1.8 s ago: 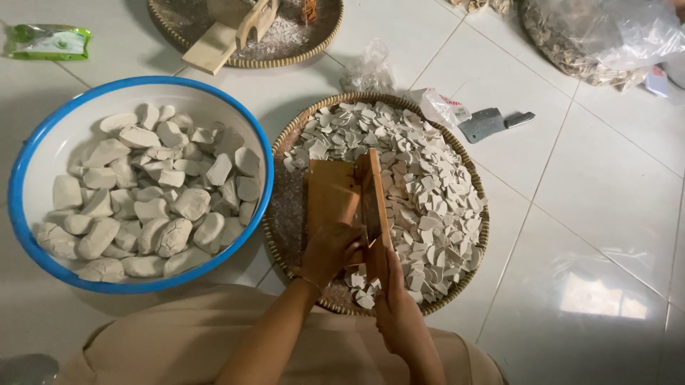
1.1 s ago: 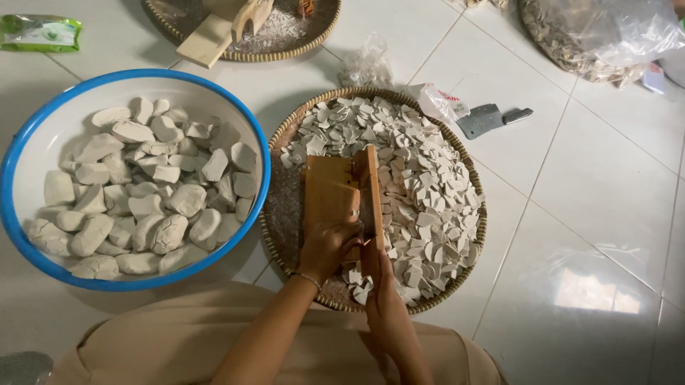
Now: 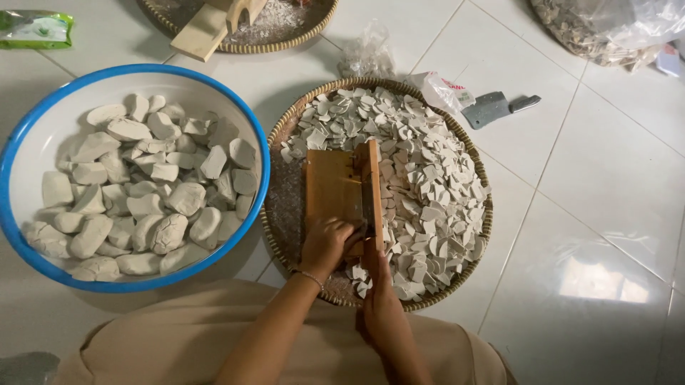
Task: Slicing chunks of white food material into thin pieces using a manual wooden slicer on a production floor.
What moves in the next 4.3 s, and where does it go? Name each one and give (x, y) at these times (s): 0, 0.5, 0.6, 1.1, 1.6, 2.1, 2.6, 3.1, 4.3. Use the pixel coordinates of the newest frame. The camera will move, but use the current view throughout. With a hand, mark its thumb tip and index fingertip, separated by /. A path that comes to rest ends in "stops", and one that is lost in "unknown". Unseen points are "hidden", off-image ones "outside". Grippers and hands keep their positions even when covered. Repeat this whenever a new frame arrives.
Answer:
wooden lever slicer: (367, 212) (349, 214) (346, 214) (344, 215) (349, 216) (302, 211) (289, 209) (296, 211) (332, 210)
left hand: (352, 233)/(351, 234) (359, 227)/(356, 224) (358, 224)/(361, 216) (357, 225)/(355, 223) (357, 225)/(353, 228) (359, 225)/(363, 222) (357, 229)/(362, 219) (359, 227)/(361, 220) (355, 227)/(353, 217)
right hand: (374, 294)/(386, 255) (374, 294)/(388, 253) (374, 292)/(389, 251) (374, 291)/(385, 254) (372, 291)/(385, 252) (381, 288)/(390, 238) (379, 288)/(388, 240) (375, 289)/(387, 244) (370, 289)/(382, 253)

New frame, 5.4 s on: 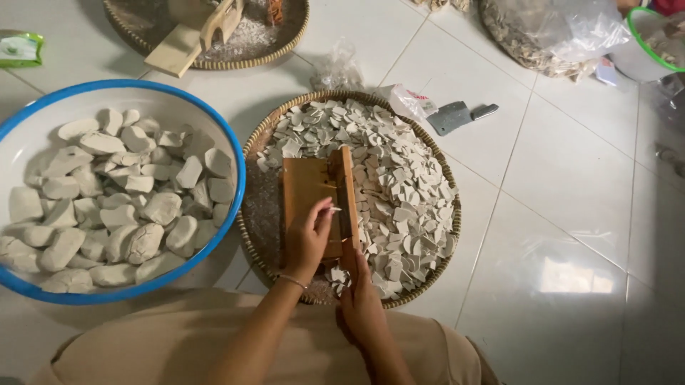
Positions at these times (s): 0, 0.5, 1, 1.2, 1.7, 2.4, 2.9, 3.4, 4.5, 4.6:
wooden lever slicer: (342, 216) (299, 233) (224, 212) (203, 189) (203, 189) (203, 189) (203, 189) (203, 189) (333, 190) (331, 186)
white food chunk: hidden hidden hidden hidden hidden (105, 143) (139, 153) (322, 209) (340, 218) (341, 217)
left hand: (330, 212)/(332, 200) (331, 234)/(338, 215) (282, 225)/(286, 208) (272, 216)/(280, 200) (201, 197)/(201, 182) (205, 179)/(208, 161) (208, 178)/(212, 164) (254, 188)/(266, 182) (332, 225)/(333, 215) (333, 224)/(334, 214)
right hand: (348, 289)/(360, 251) (358, 299)/(367, 261) (327, 253)/(333, 246) (313, 247)/(317, 225) (175, 179)/(176, 171) (110, 153)/(102, 133) (143, 158)/(147, 144) (313, 209)/(324, 206) (362, 268)/(366, 256) (361, 268)/(362, 258)

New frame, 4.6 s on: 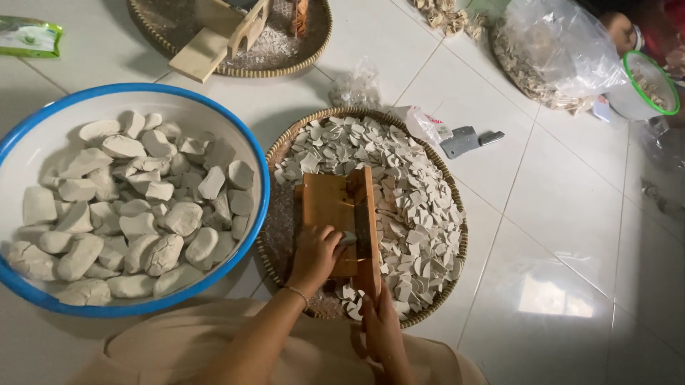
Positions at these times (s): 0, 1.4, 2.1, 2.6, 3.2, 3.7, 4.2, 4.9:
wooden lever slicer: (362, 231) (341, 232) (334, 231) (351, 231) (366, 222) (371, 230) (393, 223) (377, 229)
right hand: (367, 297)/(367, 286) (363, 300)/(368, 295) (371, 294)/(376, 303) (364, 300)/(371, 297) (375, 295)/(377, 300) (365, 302)/(370, 298) (380, 294)/(382, 295) (365, 295)/(364, 287)

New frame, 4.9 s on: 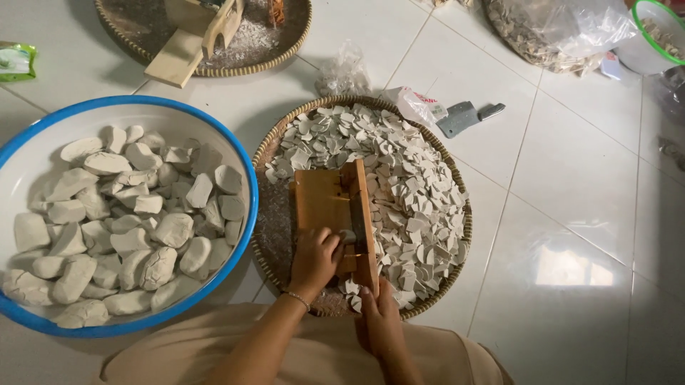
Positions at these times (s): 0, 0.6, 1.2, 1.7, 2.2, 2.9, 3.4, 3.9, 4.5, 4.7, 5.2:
left hand: (341, 245)/(337, 241) (345, 241)/(345, 237) (345, 240)/(339, 241) (341, 243)/(336, 241) (345, 241)/(344, 239) (349, 245)/(349, 240) (345, 246)/(339, 243) (344, 242)/(348, 239) (350, 247)/(352, 240) (351, 246)/(342, 251) (338, 245)/(336, 247)
right hand: (366, 291)/(366, 282) (380, 288)/(385, 264) (347, 280)/(382, 246) (376, 276)/(398, 256) (382, 277)/(398, 249) (350, 281)/(378, 246) (377, 275)/(398, 255) (393, 274)/(405, 248) (351, 277)/(375, 242) (348, 279)/(372, 245) (372, 275)/(392, 256)

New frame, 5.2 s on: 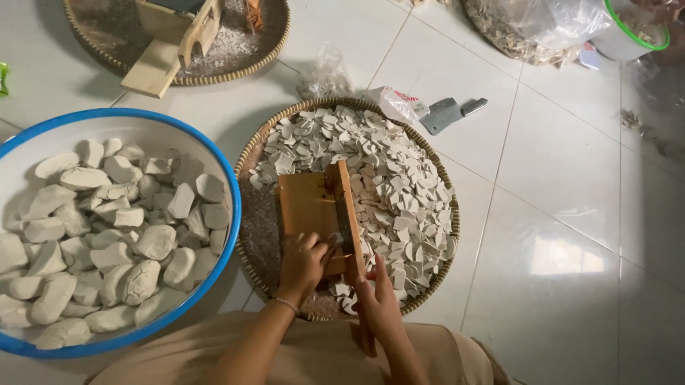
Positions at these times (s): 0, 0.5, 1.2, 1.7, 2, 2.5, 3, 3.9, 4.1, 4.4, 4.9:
left hand: (325, 248)/(323, 250) (334, 246)/(334, 242) (337, 246)/(338, 242) (333, 250)/(324, 256) (317, 248)/(321, 257) (334, 246)/(337, 242) (339, 248)/(341, 242) (318, 247)/(319, 260) (328, 246)/(327, 253) (337, 247)/(337, 242) (337, 249)/(335, 248)
right hand: (358, 276)/(377, 256) (360, 277)/(382, 244) (331, 284)/(356, 241) (336, 285)/(358, 248) (352, 278)/(376, 255) (360, 280)/(384, 245) (332, 292)/(360, 248) (364, 275)/(382, 255) (366, 277)/(384, 252) (363, 277)/(384, 246) (331, 294)/(359, 251)

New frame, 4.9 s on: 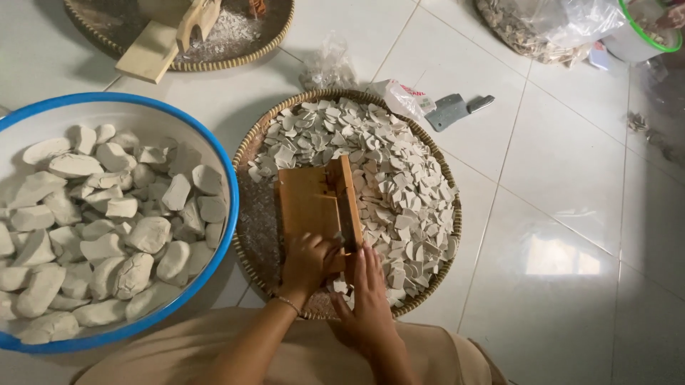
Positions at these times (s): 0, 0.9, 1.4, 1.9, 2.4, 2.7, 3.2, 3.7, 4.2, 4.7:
left hand: (337, 247)/(335, 246) (342, 249)/(342, 243) (339, 243)/(339, 235) (337, 246)/(334, 246) (339, 250)/(342, 244) (337, 247)/(340, 237) (338, 244)/(335, 226) (331, 249)/(329, 253) (338, 247)/(340, 244) (337, 241)/(335, 248)
right hand: (330, 295)/(360, 252) (371, 290)/(386, 257) (332, 298)/(363, 249) (340, 291)/(366, 253) (373, 281)/(387, 258) (370, 284)/(402, 247) (333, 292)/(368, 248) (342, 285)/(371, 249) (367, 284)/(390, 253) (332, 288)/(369, 241)

